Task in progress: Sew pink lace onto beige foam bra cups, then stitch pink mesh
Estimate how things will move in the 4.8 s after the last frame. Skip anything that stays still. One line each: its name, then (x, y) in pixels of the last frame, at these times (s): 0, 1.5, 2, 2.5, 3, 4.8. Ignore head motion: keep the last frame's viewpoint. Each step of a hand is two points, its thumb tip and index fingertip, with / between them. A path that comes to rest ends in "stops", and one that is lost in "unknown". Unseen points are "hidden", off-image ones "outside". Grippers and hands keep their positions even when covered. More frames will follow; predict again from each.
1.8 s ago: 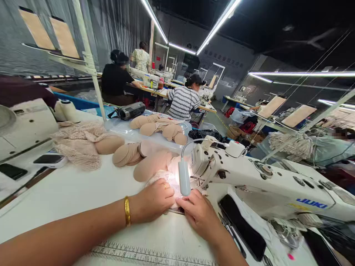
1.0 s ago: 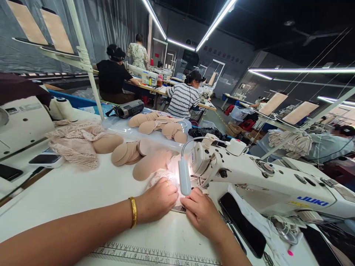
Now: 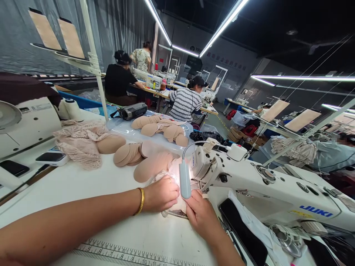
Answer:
pink lace-covered bra cup: (174, 189) (167, 192) (165, 206) (162, 224) (157, 251) (175, 216)
left hand: (177, 200)/(172, 201) (161, 202)/(171, 205) unknown
right hand: (191, 204)/(182, 205) (173, 197)/(174, 184) unknown

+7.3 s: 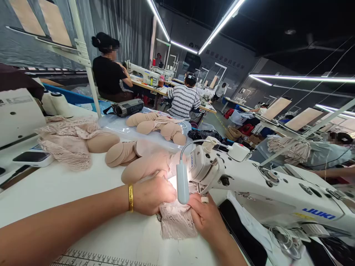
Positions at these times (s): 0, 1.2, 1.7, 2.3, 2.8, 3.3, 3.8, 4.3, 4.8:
pink lace-covered bra cup: (176, 213) (173, 193) (173, 199) (173, 203) (174, 202) (174, 200) (174, 197) (173, 192) (173, 192)
left hand: (164, 201)/(164, 204) (173, 208)/(173, 200) unknown
right hand: (196, 207)/(189, 210) (186, 205)/(179, 204) (172, 214)/(177, 195) (200, 209)/(190, 214) (189, 203)/(179, 198) (189, 200)/(180, 191) (195, 199)/(189, 195) (197, 198)/(191, 196) (197, 199)/(192, 199)

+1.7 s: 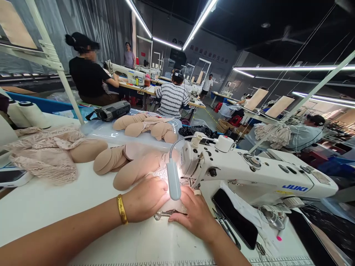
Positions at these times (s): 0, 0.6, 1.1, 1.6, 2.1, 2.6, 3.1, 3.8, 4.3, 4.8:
pink lace-covered bra cup: (168, 198) (168, 201) (169, 201) (169, 198) (169, 196) (167, 191) stops
right hand: (169, 213)/(172, 193) (195, 202)/(186, 209) (185, 199)/(174, 196) (184, 196)/(175, 189) (189, 194)/(183, 192) (191, 193)/(185, 192) (191, 194)/(186, 195) (182, 212)/(174, 218) (183, 207)/(179, 215) (183, 202)/(179, 207)

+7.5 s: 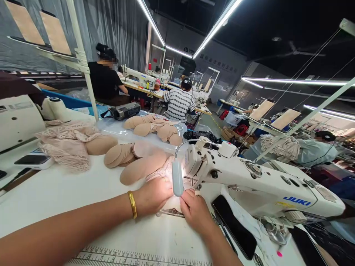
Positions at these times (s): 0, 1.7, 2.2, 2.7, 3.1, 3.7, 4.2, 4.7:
pink lace mesh piece: hidden hidden (45, 138) outside (138, 260) (138, 232) (147, 223) (155, 223)
pink lace mesh piece: hidden hidden hidden hidden hidden outside outside (76, 189)
dark metal thread snips: (225, 233) (225, 233) (225, 233) (225, 233) (225, 233) (226, 239) (163, 228) (192, 233)

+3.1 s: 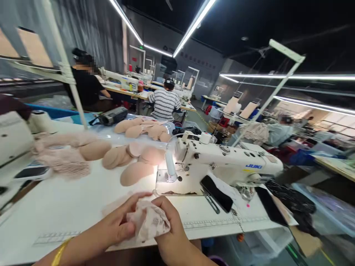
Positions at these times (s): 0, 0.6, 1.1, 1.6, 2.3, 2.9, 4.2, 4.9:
pink lace mesh piece: (150, 219) (146, 208) (152, 200) (158, 199) (157, 234) (153, 207) (158, 210) (157, 178)
pink lace mesh piece: hidden (128, 252) (131, 251) (91, 185) stops
beige foam bra cup: (136, 173) (136, 173) (136, 173) (136, 173) (136, 173) (139, 176) (153, 201) (159, 184)
dark metal thread snips: (211, 202) (213, 206) (165, 204) (187, 205) (213, 205) stops
left hand: (141, 231)/(149, 221) (158, 214)/(164, 214) (167, 219)/(172, 208) (143, 201)/(147, 190) (160, 229)/(158, 222) (132, 177)/(135, 181) (158, 209)/(163, 190) (158, 189)/(155, 197)
right hand: (141, 221)/(147, 214) (210, 204)/(207, 205) (170, 206)/(167, 207) (191, 207)/(189, 198) (166, 205)/(169, 213) (169, 184)/(169, 190) (161, 205)/(157, 203) (170, 188)/(163, 191)

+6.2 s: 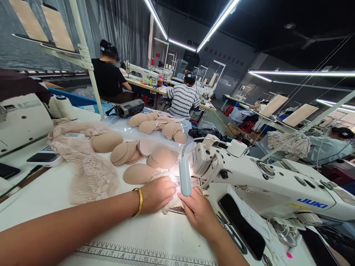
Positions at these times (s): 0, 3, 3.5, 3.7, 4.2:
pink lace mesh piece: (171, 188) (186, 256) (182, 261) (185, 260) (191, 255)
beige foam bra cup: (172, 197) outside outside outside outside
left hand: (171, 196)/(172, 199) (188, 256)/(187, 232) (184, 237)/(186, 230) (187, 240)/(187, 229) (190, 244)/(188, 217)
right hand: (187, 200)/(177, 199) outside/(205, 220) (196, 263)/(203, 225) (202, 262)/(208, 225) (223, 256)/(215, 242)

